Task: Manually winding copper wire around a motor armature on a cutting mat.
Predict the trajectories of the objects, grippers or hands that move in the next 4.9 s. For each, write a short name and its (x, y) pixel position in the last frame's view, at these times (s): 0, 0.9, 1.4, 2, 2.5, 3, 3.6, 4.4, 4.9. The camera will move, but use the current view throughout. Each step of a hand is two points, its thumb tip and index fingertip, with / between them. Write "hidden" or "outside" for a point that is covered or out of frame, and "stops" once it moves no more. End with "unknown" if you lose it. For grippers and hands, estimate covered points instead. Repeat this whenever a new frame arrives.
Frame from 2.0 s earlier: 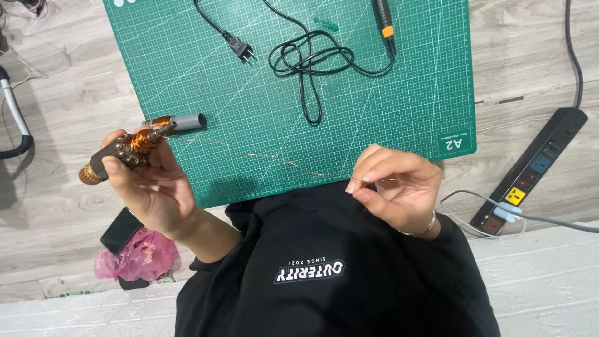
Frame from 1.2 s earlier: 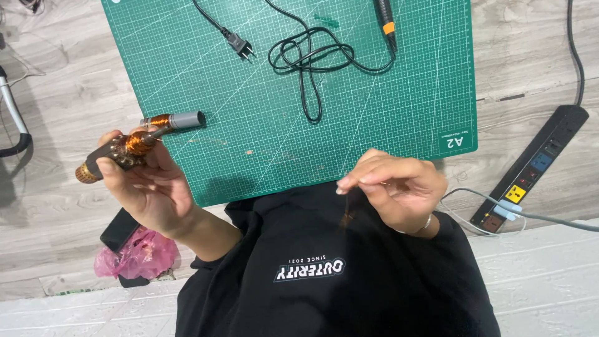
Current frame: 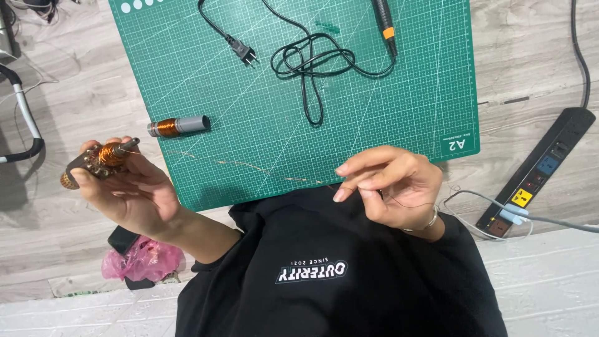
motor armature with copper coil: (95, 161) (172, 57) (191, 58) (188, 56) (186, 57) stops
left hand: (78, 179)/(86, 142) (174, 48)/(181, 41) (194, 50)/(201, 43) (191, 48)/(197, 42) (188, 50)/(196, 43) (183, 48)/(192, 40) stops
right hand: (361, 191)/(373, 184) (387, 52)/(380, 48) (375, 58)/(378, 58) (386, 49)/(390, 34) (389, 47)/(390, 35) (400, 39)/(389, 31) (402, 42)/(386, 33) (389, 53)/(391, 33) (391, 52)/(394, 34)

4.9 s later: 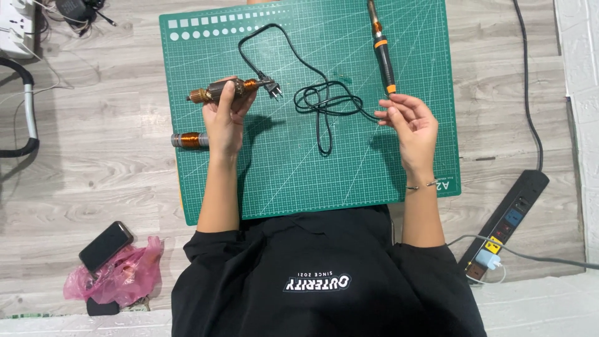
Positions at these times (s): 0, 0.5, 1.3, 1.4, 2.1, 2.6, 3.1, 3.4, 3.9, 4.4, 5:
motor armature with copper coil: (225, 90) (223, 89) (221, 90) (222, 90) (226, 91) (224, 92) (220, 92) (218, 90) (211, 90) (206, 90) (203, 91)
left hand: (228, 84)/(234, 79) (227, 84)/(232, 80) (227, 84)/(231, 80) (227, 85)/(231, 80) (229, 87)/(234, 80) (227, 87)/(232, 80) (224, 86)/(229, 79) (221, 84)/(226, 78) (212, 86)/(218, 78) (206, 88)/(213, 78) (203, 88)/(210, 78)
right hand: (392, 109)/(394, 97) (384, 114)/(393, 111) (370, 126)/(364, 125) (366, 132)/(364, 126) (362, 129)/(370, 120) (388, 114)/(377, 114) (378, 113)/(386, 102) (379, 120)/(379, 117) (388, 124)/(377, 124) (375, 129)/(373, 125) (378, 124)/(377, 117)

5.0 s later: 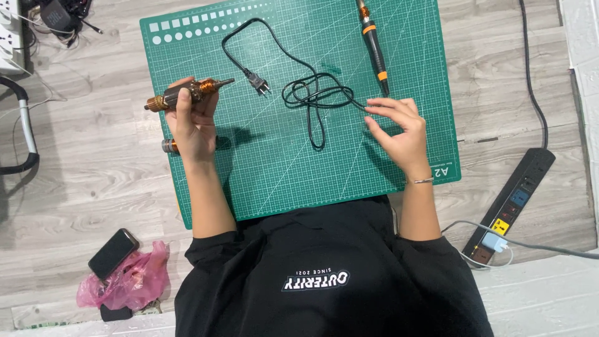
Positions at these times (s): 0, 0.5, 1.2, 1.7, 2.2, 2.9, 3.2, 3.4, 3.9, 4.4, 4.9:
motor armature with copper coil: (183, 95) (180, 95) (215, 96) (251, 106) (253, 108) (248, 105) (257, 109) (258, 108) (237, 98) (254, 109) (258, 114)
left hand: (181, 91)/(189, 80) (178, 91)/(185, 80) (224, 92)/(223, 83) (270, 108)/(261, 95) (273, 108)/(262, 93) (251, 102)/(259, 92) (273, 115)/(274, 104) (276, 112)/(275, 101) (239, 92)/(245, 88) (261, 110)/(266, 101) (275, 117)/(274, 107)
right hand: (365, 116)/(363, 108) (354, 124)/(375, 118) (375, 88)/(379, 59) (294, 107)/(287, 94) (284, 102)/(287, 102) (283, 106)/(280, 104) (294, 107)/(292, 105) (290, 109)/(292, 104) (270, 106)/(267, 106) (288, 112)/(284, 112) (290, 118)/(291, 115)

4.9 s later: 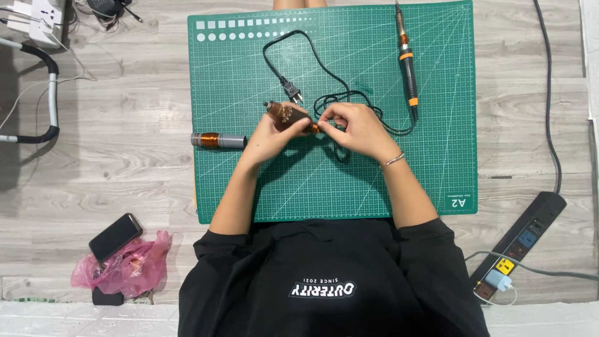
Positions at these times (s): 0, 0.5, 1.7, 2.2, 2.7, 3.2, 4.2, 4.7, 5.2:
motor armature with copper coil: (292, 118) (285, 102) (299, 117) (284, 104) (286, 112) (294, 121) (244, 92) (224, 93) (217, 118)
left hand: (309, 123)/(308, 113) (287, 99)/(293, 90) (311, 119)/(312, 114) (295, 101)/(293, 94) (282, 107)/(299, 103) (305, 124)/(309, 120) (253, 87)/(252, 77) (232, 89)/(232, 79) (233, 117)/(220, 97)
right hand: (325, 126)/(326, 124) (313, 111)/(312, 110) (335, 111)/(334, 111) (316, 119)/(314, 119) (315, 120)/(315, 119) (322, 124)/(322, 124) (349, 128)/(334, 125) (374, 143)/(363, 142) (419, 153)/(414, 144)

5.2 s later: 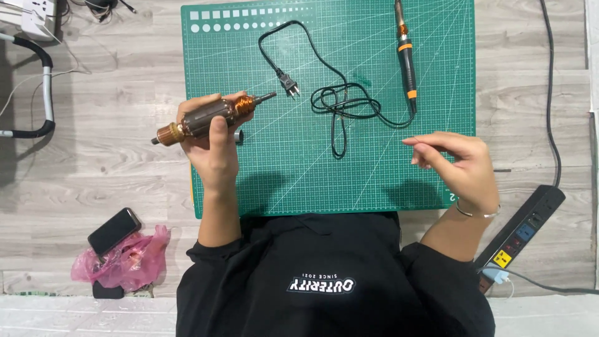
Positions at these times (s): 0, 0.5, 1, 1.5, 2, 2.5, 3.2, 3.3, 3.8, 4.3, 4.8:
motor armature with copper coil: (208, 117) (190, 153) (201, 178) (221, 233) (259, 246) (290, 220) (253, 179) (252, 184) (255, 192) (246, 194) (243, 193)
thin copper wire strand: (344, 114) (344, 142) (333, 162) (331, 179) (352, 186) (392, 193) (377, 151) (361, 160) (349, 166) (324, 168) (320, 165)
left hand: (223, 116)/(211, 96) (202, 157)/(190, 133) (219, 186)/(199, 158) (248, 238)/(222, 211) (292, 251)/(270, 225) (316, 220)/(307, 196) (280, 176)/(257, 159) (280, 183)/(256, 163) (284, 190)/(261, 170) (275, 192)/(251, 174) (273, 193)/(247, 172)
right hand: (416, 149)/(411, 140) (424, 182)/(421, 168) (403, 195)/(393, 171) (375, 184)/(382, 177) (375, 185)/(380, 182) (442, 187)/(442, 179) (425, 165)/(427, 157) (411, 177)/(405, 154) (395, 164)/(390, 172) (382, 151)/(376, 148) (390, 159)/(380, 148)

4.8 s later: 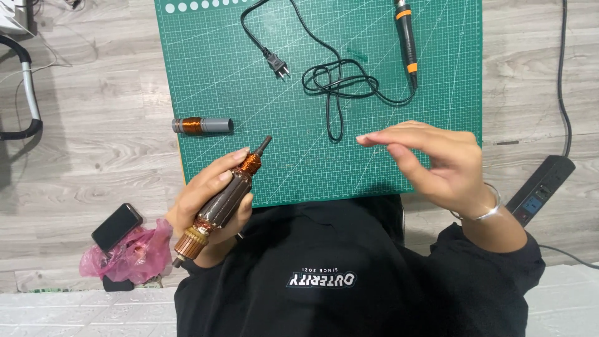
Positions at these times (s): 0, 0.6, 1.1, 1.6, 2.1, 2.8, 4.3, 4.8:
motor armature with copper coil: (225, 199) (226, 201) (222, 204) (217, 204) (217, 185) (248, 128) (271, 89) (279, 92)
thin copper wire strand: (309, 161) (313, 162) (310, 154) (326, 152) (345, 163) (366, 113) hidden hidden
left hand: (258, 196)/(227, 176) (260, 196)/(228, 179) (256, 202)/(224, 182) (250, 201)/(217, 184) (248, 183)/(218, 164) (278, 127)/(262, 109) (257, 79)/(283, 78) (294, 91)/(294, 81)
right hand: (386, 150)/(374, 139) (379, 152)/(377, 137) (393, 146)/(392, 130) (399, 153)/(419, 132) (420, 176)/(454, 145) (457, 104)/(480, 85) (302, 89)/(300, 88) (313, 89)/(313, 90)

